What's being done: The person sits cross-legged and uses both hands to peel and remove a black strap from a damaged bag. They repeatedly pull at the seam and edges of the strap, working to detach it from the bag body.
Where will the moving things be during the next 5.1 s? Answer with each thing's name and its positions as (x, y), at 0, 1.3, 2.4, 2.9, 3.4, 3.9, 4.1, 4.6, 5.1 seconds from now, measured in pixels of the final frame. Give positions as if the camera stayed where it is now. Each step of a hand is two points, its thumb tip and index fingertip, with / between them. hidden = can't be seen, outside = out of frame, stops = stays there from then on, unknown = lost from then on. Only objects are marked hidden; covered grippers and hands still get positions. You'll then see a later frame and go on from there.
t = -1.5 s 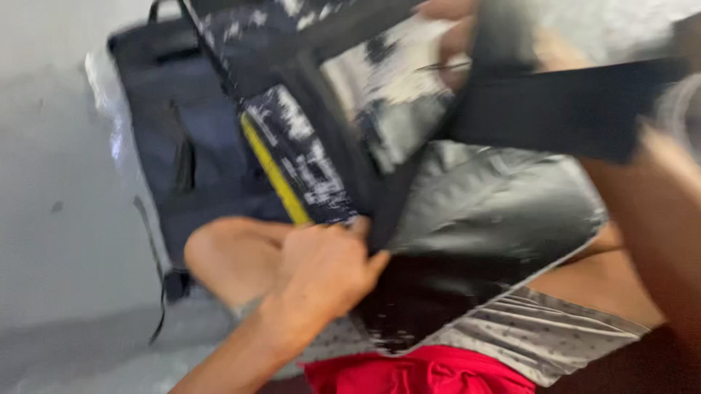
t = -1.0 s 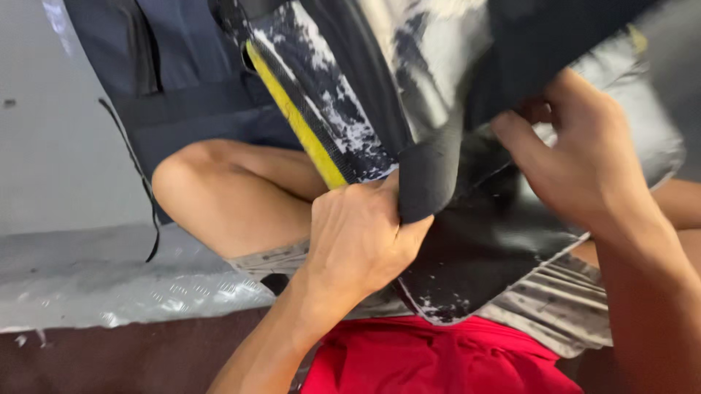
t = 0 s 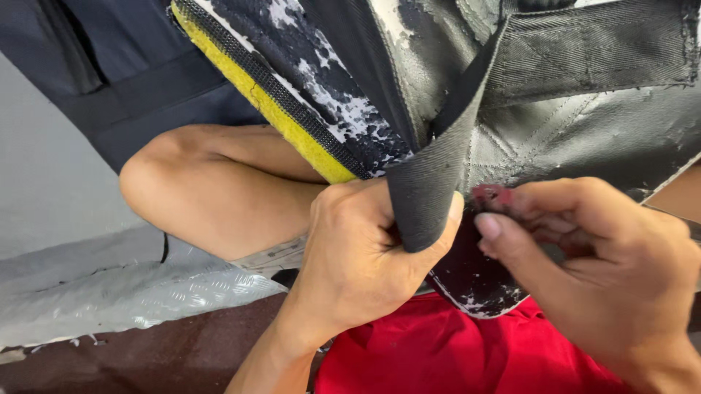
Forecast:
peeling black padded bag with straps and yellow foam: (460, 98) (468, 92) (452, 103) (458, 98) (459, 95) (476, 78) (462, 65) (453, 90) (455, 91)
razor blade: (492, 197) (474, 212) (452, 229) (457, 210) (454, 214) (452, 200) (451, 184) (437, 205) (439, 222)
left hand: (457, 201)/(421, 225) (446, 211)/(408, 250) (412, 217)/(376, 251) (408, 208)/(385, 243) (394, 208)/(376, 237) (389, 209)/(374, 234) (391, 197)/(377, 223) (374, 213)/(363, 235) (373, 208)/(364, 227)
right hand: (489, 216)/(507, 196) (475, 229)/(494, 235) (457, 250)/(471, 255) (455, 227)/(471, 233) (451, 230)/(467, 237) (452, 214)/(468, 228) (440, 183)/(459, 199) (436, 220)/(451, 230) (440, 241)/(453, 248)

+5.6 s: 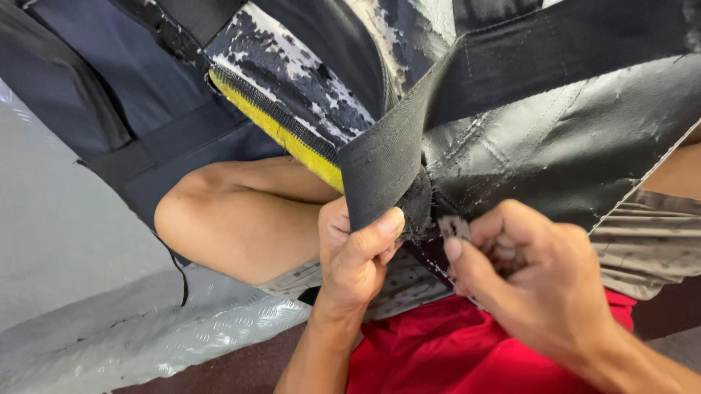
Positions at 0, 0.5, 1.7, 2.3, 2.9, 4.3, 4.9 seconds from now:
peeling black padded bag with straps and yellow foam: (451, 98) (455, 99) (485, 72) (478, 77) (480, 66) (462, 75) (460, 82)
razor blade: (453, 228) (470, 235) (510, 162) (499, 158) (492, 154) (462, 164) (452, 168)
left hand: (391, 218)/(384, 237) (420, 211)/(409, 237) (462, 170)/(426, 203) (476, 181)/(436, 208) (460, 177)/(423, 210) (411, 211)/(400, 213) (407, 212)/(385, 229)
right hand: (455, 245)/(470, 251) (471, 248)/(477, 246) (509, 170)/(527, 175) (481, 169)/(503, 162) (480, 172)/(498, 166) (461, 194)/(493, 184) (454, 193)/(483, 185)

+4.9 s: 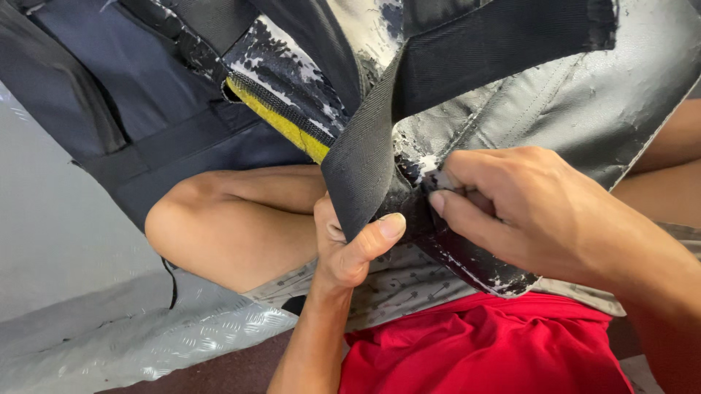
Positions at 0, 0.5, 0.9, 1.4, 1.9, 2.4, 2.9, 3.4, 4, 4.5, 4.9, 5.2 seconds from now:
peeling black padded bag with straps and yellow foam: (449, 98) (446, 99) (450, 96) (449, 92) (450, 96) (449, 95) (446, 97) (443, 93) (447, 90) (420, 67) (405, 47) (405, 42)
razor blade: (440, 181) (479, 140) (483, 168) (539, 153) (454, 205) (461, 208) (458, 211) (454, 213) (451, 222) (455, 228) (379, 258) (374, 255)
left hand: (395, 222)/(374, 238) (413, 210)/(383, 244) (396, 208)/(394, 226) (486, 185)/(427, 195) (433, 195)/(421, 201) (430, 200)/(426, 210) (425, 202)/(422, 207) (417, 203)/(415, 197) (415, 207)/(412, 181) (466, 197)/(443, 211) (446, 172)/(443, 151) (358, 127)/(329, 98)
right hand: (441, 205)/(469, 198) (482, 154)/(483, 145) (489, 187)/(492, 169) (534, 166)/(539, 148) (456, 224)/(474, 229) (462, 227)/(482, 232) (459, 230)/(479, 236) (457, 231)/(477, 238) (462, 243)/(467, 238) (473, 222)/(459, 222) (383, 269)/(395, 258) (385, 266)/(392, 254)

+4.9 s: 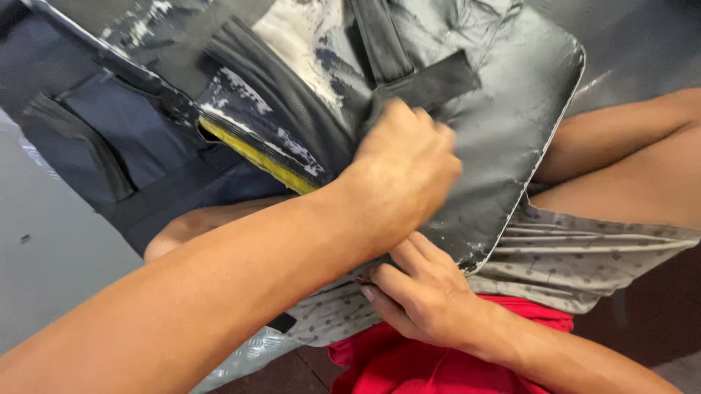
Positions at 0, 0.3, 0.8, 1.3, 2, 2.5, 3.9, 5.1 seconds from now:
peeling black padded bag with straps and yellow foam: (367, 88) (361, 84) (375, 126) (383, 147) (391, 152) (396, 143) (361, 2) (342, 3)
razor blade: (364, 278) (357, 275) (415, 194) (398, 171) (408, 204) (397, 211) hidden hidden
left hand: (419, 192)/(416, 173) (329, 160)/(302, 138) (386, 217)/(349, 200) (380, 220)/(366, 210) (382, 234)/(368, 229) (377, 241)/(367, 236) (402, 131)/(394, 134) (448, 115)/(436, 114)
right hand: (369, 289)/(378, 277) (369, 285)/(373, 274) (420, 208)/(426, 189) (396, 184)/(417, 186) (413, 220)/(420, 212) (408, 230)/(418, 223) (442, 59)/(443, 50) (452, 63)/(445, 75)

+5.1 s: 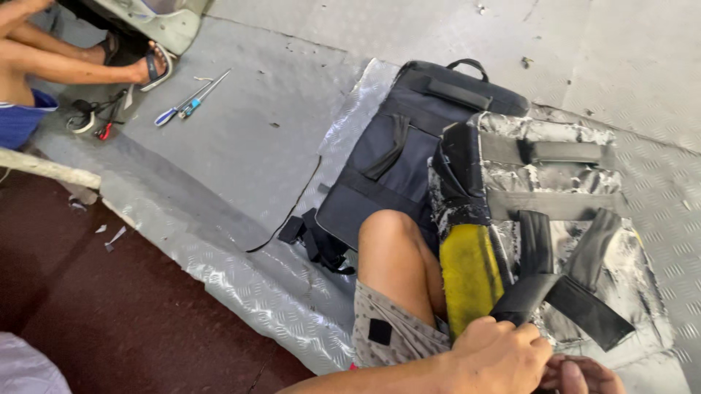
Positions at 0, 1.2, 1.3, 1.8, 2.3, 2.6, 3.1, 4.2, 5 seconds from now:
peeling black padded bag with straps and yellow foam: (548, 241) (551, 254) (542, 254) (536, 323) (529, 327) (527, 332) (522, 336) (520, 335) (515, 335)
razor blade: hidden outside (560, 381) outside (462, 390) outside outside outside outside
left hand: (539, 370)/(529, 358) (522, 391)/(516, 378) (518, 387)/(516, 369) (446, 392)/(435, 387) outside/(442, 392) outside/(439, 393) outside outside outside
right hand: (565, 346)/(550, 345) (573, 393)/outside (565, 387)/(563, 392) outside outside/(482, 389) outside/(480, 393) outside outside outside

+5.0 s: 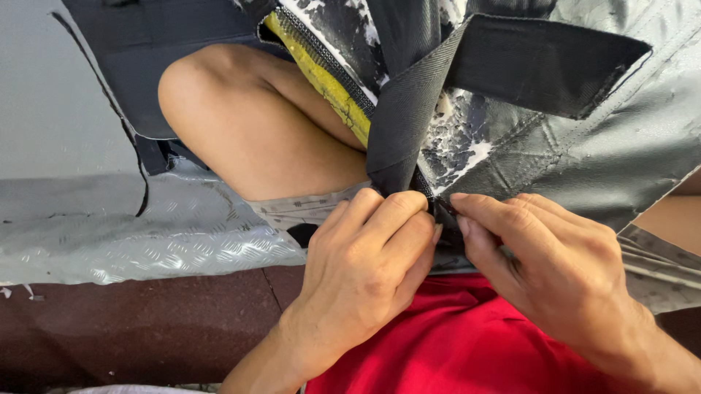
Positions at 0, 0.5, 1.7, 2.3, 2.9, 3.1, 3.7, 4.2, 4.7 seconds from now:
peeling black padded bag with straps and yellow foam: (487, 88) (489, 87) (492, 60) (492, 80) (516, 84) (517, 79) (518, 87) (503, 81) (492, 71)
razor blade: (449, 210) (490, 206) (559, 178) (560, 196) (522, 218) (495, 198) (484, 207) (471, 211) (463, 202)
left hand: (433, 236)/(426, 228) (438, 233)/(428, 232) (446, 201)/(438, 178) (469, 231)/(434, 202) (479, 172)/(461, 206) (477, 174)/(464, 207) (468, 186)/(455, 219) (440, 189)/(449, 186) (421, 184)/(412, 187)
right hand: (467, 224)/(463, 197) (497, 219)/(526, 163) (550, 184)/(544, 183) (541, 208)/(543, 212) (510, 225)/(518, 218) (486, 205)/(509, 230) (485, 217)/(503, 233) (473, 223)/(501, 241) (462, 218)/(488, 233)

